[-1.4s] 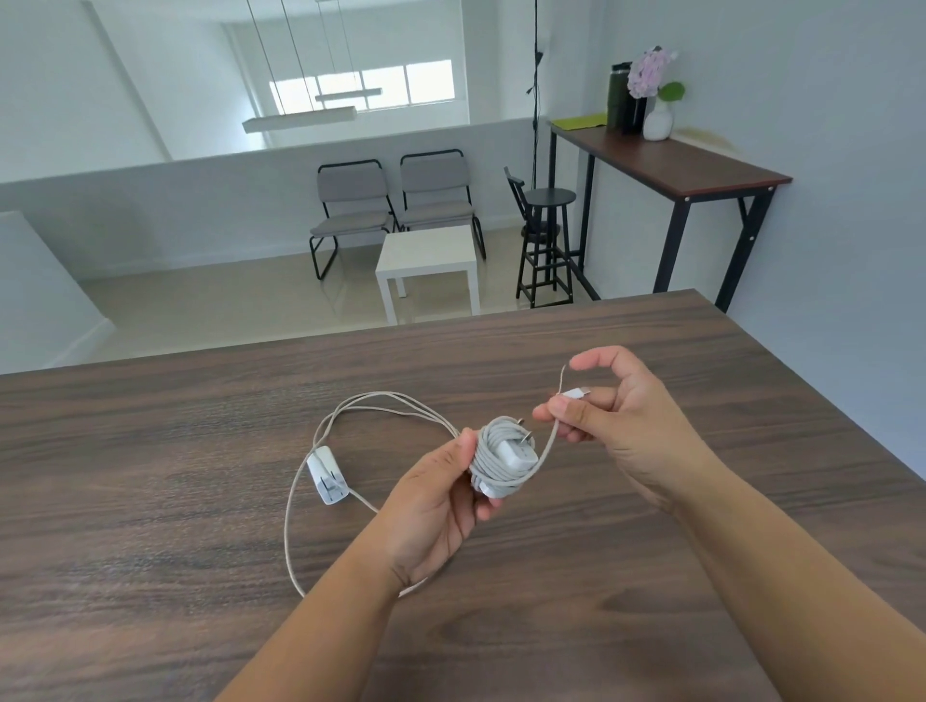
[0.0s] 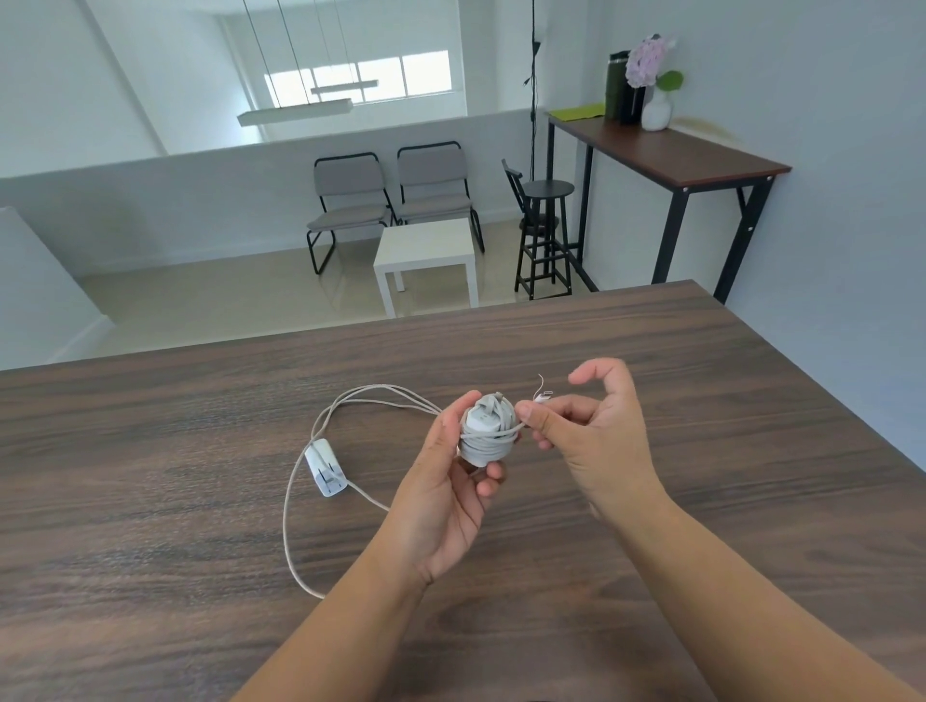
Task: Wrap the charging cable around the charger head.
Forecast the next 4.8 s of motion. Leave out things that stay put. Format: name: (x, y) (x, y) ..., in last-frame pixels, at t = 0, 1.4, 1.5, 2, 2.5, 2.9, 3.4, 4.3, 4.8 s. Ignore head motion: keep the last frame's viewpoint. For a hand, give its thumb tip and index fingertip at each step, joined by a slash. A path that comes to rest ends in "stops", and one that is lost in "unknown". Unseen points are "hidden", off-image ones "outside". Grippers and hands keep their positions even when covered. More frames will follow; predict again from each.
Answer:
white charger with bundled cable: (489, 428) (492, 434) (494, 436) (503, 446) (510, 452) (509, 446) (504, 450) (507, 456) (469, 452)
left hand: (466, 411)/(492, 398) (477, 431)/(489, 410) (481, 432)/(492, 409) (495, 446)/(503, 416) (516, 464)/(506, 416) (514, 463)/(504, 414) (516, 469)/(500, 421) (517, 480)/(502, 427) (491, 469)/(472, 427)
right hand: (520, 410)/(567, 380) (527, 413)/(522, 415) (526, 417)/(521, 419) (528, 431)/(528, 429) (542, 445)/(534, 428) (542, 457)/(523, 424) (532, 441)/(522, 413) (535, 443)/(562, 387) (545, 449)/(539, 422)

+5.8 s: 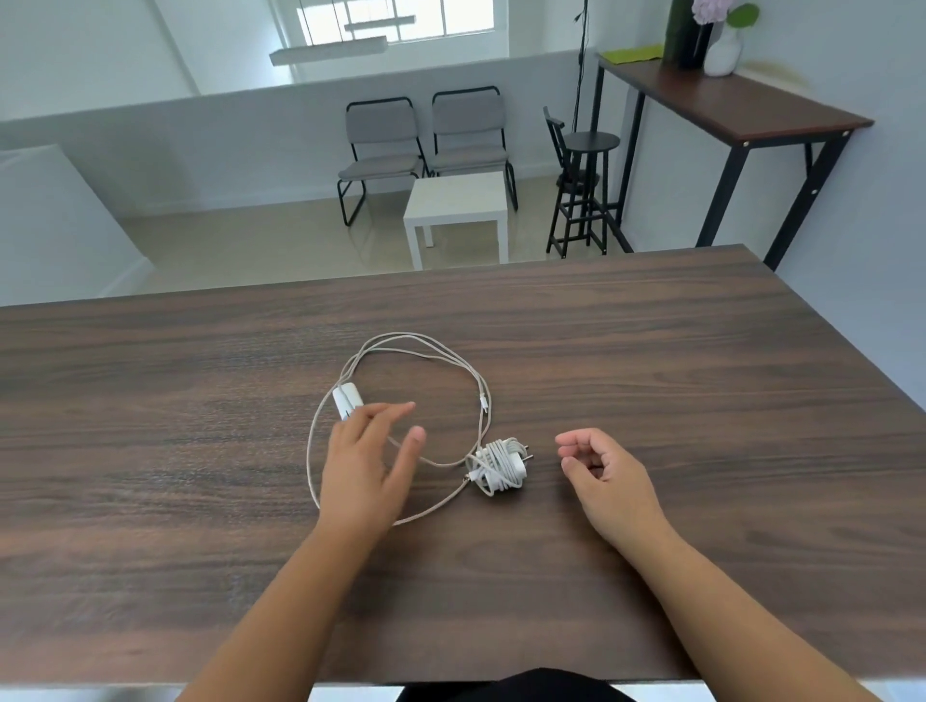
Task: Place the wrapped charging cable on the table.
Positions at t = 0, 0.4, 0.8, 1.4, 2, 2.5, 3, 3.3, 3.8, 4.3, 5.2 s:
white charger with bundled cable: (499, 466) (499, 466) (509, 453) (492, 442) (515, 443) (507, 442) (530, 447) (507, 434) (536, 479) (491, 450) (488, 432)
left hand: (417, 430)/(410, 404) (415, 412)/(396, 380) (515, 497)/(517, 415) (513, 445)/(509, 425) (513, 460)/(535, 414) (501, 442)/(534, 430) (523, 439)/(549, 432) (497, 436)/(531, 418) (552, 504)/(540, 450) (488, 471)/(500, 417) (511, 442)/(472, 404)
right hand: (568, 463)/(554, 444) (552, 465)/(551, 435) (546, 477)/(548, 426) (523, 450)/(521, 438) (546, 416)/(544, 415) (542, 416)/(538, 417) (570, 417)/(564, 421) (583, 426)/(572, 420) (606, 398)/(579, 390) (561, 428)/(548, 440) (534, 461)/(533, 473)

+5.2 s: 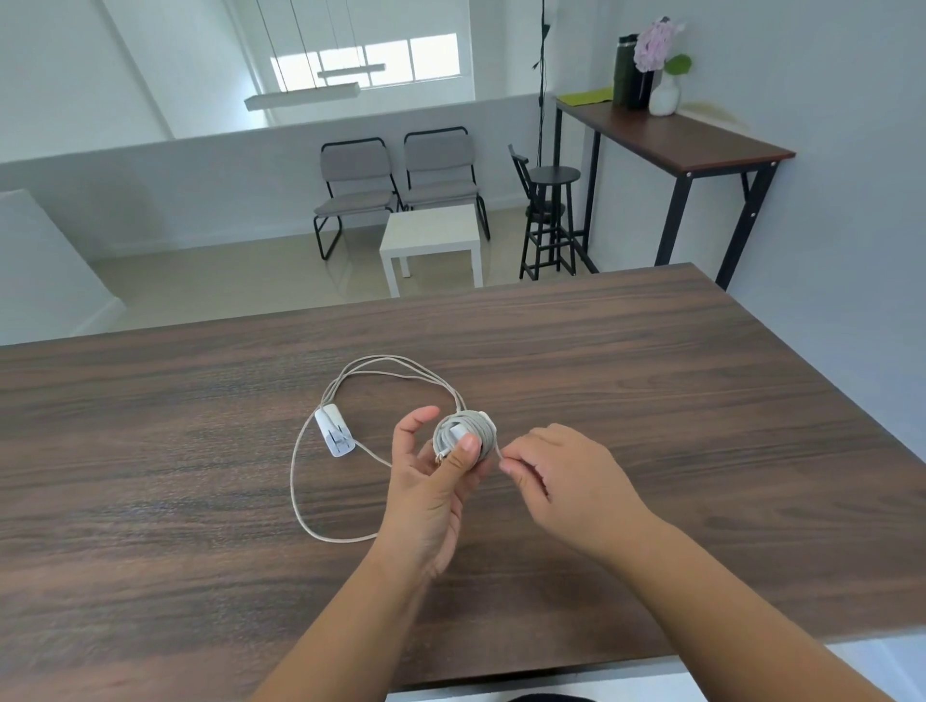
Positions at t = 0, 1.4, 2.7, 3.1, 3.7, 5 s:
white charger with bundled cable: (464, 436) (471, 457) (473, 468) (475, 465) (479, 462) (483, 443)
left hand: (483, 439)/(448, 409) (492, 484)/(484, 414) (476, 474)/(479, 423) (478, 464)/(480, 421) (482, 450)/(485, 428) (501, 434)/(487, 402)
right hand: (506, 457)/(506, 471) (497, 452)/(490, 438) (497, 463)/(493, 464) (498, 461)/(501, 468) (498, 440)/(482, 439) (504, 436)/(502, 431)

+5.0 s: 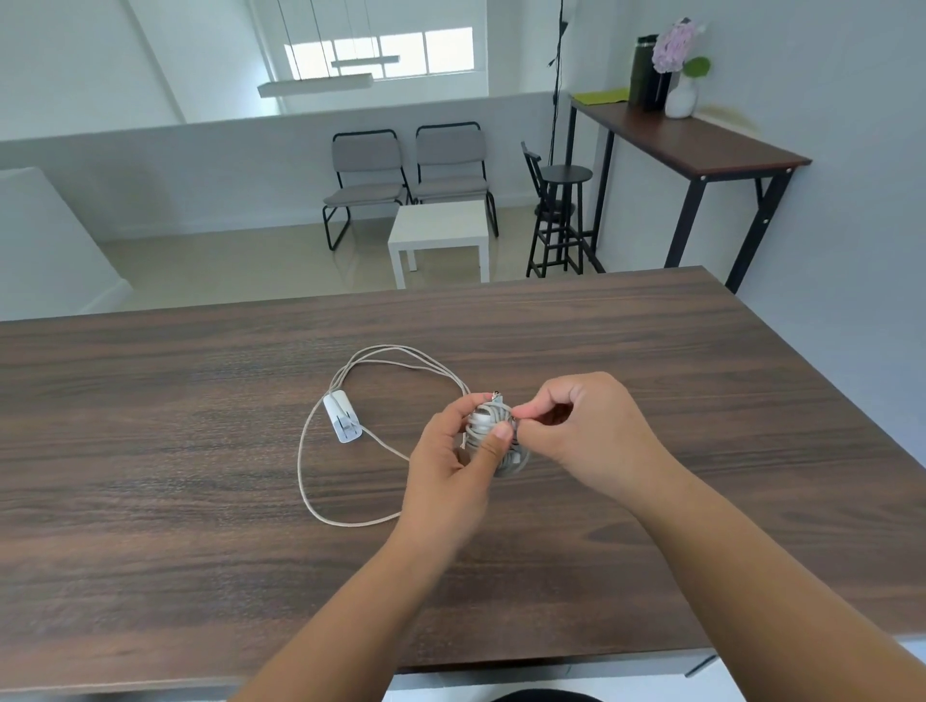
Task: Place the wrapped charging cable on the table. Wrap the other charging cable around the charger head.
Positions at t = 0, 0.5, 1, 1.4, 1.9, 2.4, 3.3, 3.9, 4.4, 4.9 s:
white charger with bundled cable: (493, 433) (496, 436) (499, 451) (504, 455) (508, 457) (485, 448) (488, 441) (508, 454) (513, 484) (513, 484)
left hand: (512, 424)/(499, 393) (506, 432)/(496, 403) (498, 439)/(498, 417) (505, 446)/(502, 420) (517, 454)/(511, 424) (501, 451)/(482, 419) (492, 433)/(487, 416) (531, 473)/(513, 428) (495, 477)/(457, 407) (323, 443)/(363, 399)
right hand: (515, 427)/(512, 422) (523, 430)/(518, 431) (542, 423)/(526, 406) (525, 439)/(518, 408) (537, 451)/(529, 437) (513, 454)/(516, 445) (518, 433)/(516, 435) (576, 425)/(565, 405) (570, 447)/(556, 434) (515, 435)/(497, 428)

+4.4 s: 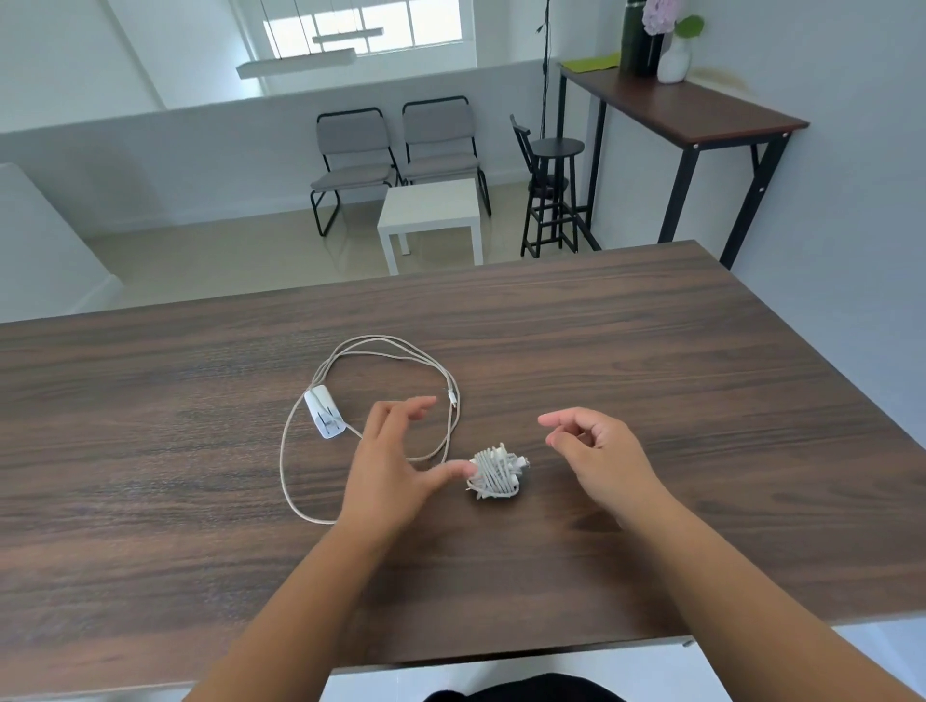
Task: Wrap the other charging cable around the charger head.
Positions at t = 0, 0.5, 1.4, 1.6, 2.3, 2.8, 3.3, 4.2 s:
white square charger with long cable: (324, 411) (321, 411) (330, 431) (330, 431) (364, 373) (459, 267) (375, 219) (444, 358)
left hand: (475, 471)/(435, 400) (304, 440)/(343, 394) (352, 454)/(317, 410) (334, 432)/(323, 414) (371, 363)/(370, 361) (462, 271)/(464, 216) (383, 223)/(377, 210) (434, 353)/(451, 326)
right hand: (553, 435)/(538, 423) (495, 426)/(477, 420) (408, 348)/(406, 358) (468, 314)/(465, 316) (568, 336)/(588, 330) (463, 252)/(511, 175) (452, 259)/(436, 256) (464, 293)/(470, 313)

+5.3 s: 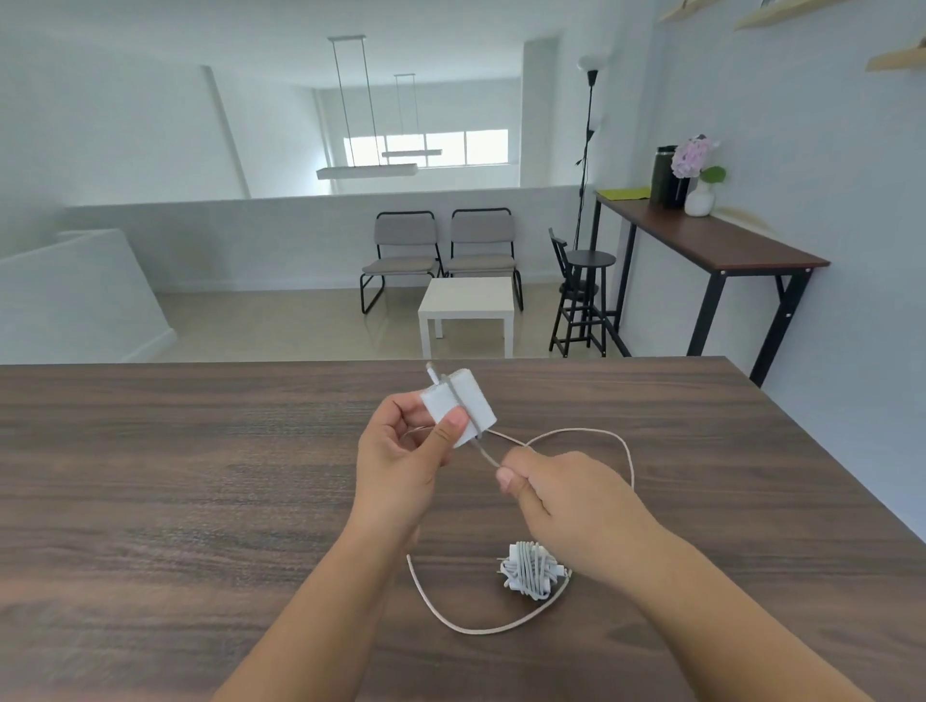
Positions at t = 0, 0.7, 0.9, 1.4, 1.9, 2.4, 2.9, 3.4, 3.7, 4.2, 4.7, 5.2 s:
white square charger with long cable: (459, 407) (482, 453) (492, 470) (482, 408) (463, 399) (496, 437) (523, 480) (529, 451) (496, 408) (491, 427) (502, 470) (528, 487)
left hand: (459, 412)/(442, 401) (491, 467)/(489, 427) (491, 477)/(493, 442) (475, 408)/(488, 399) (458, 403)/(455, 392) (503, 451)/(493, 410) (523, 491)/(538, 439) (528, 459)/(522, 417) (488, 411)/(495, 404) (495, 430)/(473, 413) (500, 480)/(505, 427) (520, 496)/(532, 446)
right hand: (501, 464)/(509, 476) (503, 444)/(524, 461) (501, 436)/(531, 446) (505, 426)/(495, 451) (506, 457)/(530, 477) (521, 459)/(532, 461) (545, 433)/(576, 443) (544, 419)/(544, 456) (531, 470)/(549, 496) (528, 462)/(557, 484) (537, 407)/(554, 413) (531, 414)/(543, 425)

